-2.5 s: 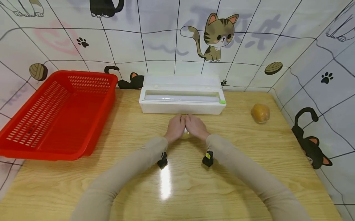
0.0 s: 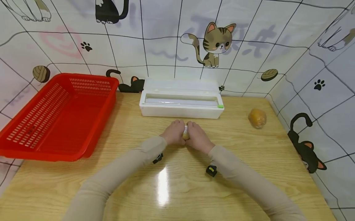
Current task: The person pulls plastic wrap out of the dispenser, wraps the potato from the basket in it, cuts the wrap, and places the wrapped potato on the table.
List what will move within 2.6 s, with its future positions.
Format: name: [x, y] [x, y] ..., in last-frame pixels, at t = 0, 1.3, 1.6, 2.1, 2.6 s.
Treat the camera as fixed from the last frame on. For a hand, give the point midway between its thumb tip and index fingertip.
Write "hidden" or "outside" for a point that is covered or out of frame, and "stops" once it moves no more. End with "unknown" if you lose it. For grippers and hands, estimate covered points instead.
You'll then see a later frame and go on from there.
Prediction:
potato in clear plastic wrap: [186, 131] [177, 131] [179, 131] [180, 131] [182, 131]
left hand: [186, 136] [179, 133] [179, 134] [183, 132] [182, 132]
right hand: [189, 134] [177, 135] [180, 135] [181, 135] [187, 135]

